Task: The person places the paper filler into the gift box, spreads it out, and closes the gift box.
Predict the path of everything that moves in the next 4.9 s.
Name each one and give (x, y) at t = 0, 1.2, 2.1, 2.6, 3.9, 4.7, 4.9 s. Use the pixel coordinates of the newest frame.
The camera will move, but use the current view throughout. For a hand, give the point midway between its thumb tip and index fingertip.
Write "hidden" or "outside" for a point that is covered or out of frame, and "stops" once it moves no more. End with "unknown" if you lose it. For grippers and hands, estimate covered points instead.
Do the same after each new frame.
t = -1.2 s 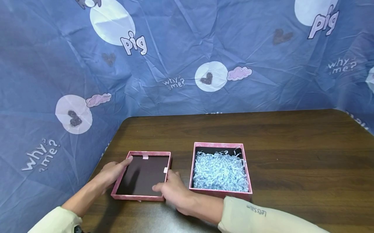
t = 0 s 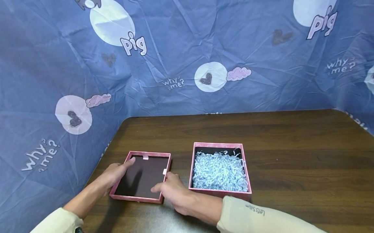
pink gift box lid with bow: (142, 177) (138, 160) (155, 146) (177, 142) (217, 136) (221, 132) (221, 133)
left hand: (133, 164) (127, 145) (139, 131) (160, 129) (191, 128) (182, 123) (182, 124)
right hand: (153, 181) (152, 170) (170, 158) (194, 152) (242, 140) (252, 130) (252, 130)

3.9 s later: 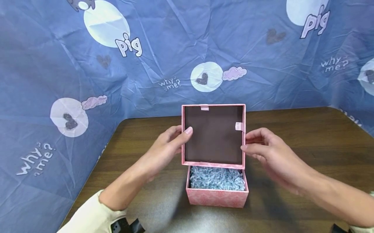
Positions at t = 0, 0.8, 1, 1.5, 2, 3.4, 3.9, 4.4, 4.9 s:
pink gift box lid with bow: (213, 136) (217, 133) (217, 133) (219, 134) (222, 132) (222, 147) (219, 159) (220, 163) (217, 165)
left hand: (188, 129) (178, 124) (179, 125) (183, 129) (184, 134) (187, 160) (187, 171) (188, 174) (185, 176)
right hand: (239, 140) (248, 129) (247, 130) (246, 133) (250, 135) (248, 151) (245, 164) (244, 169) (242, 172)

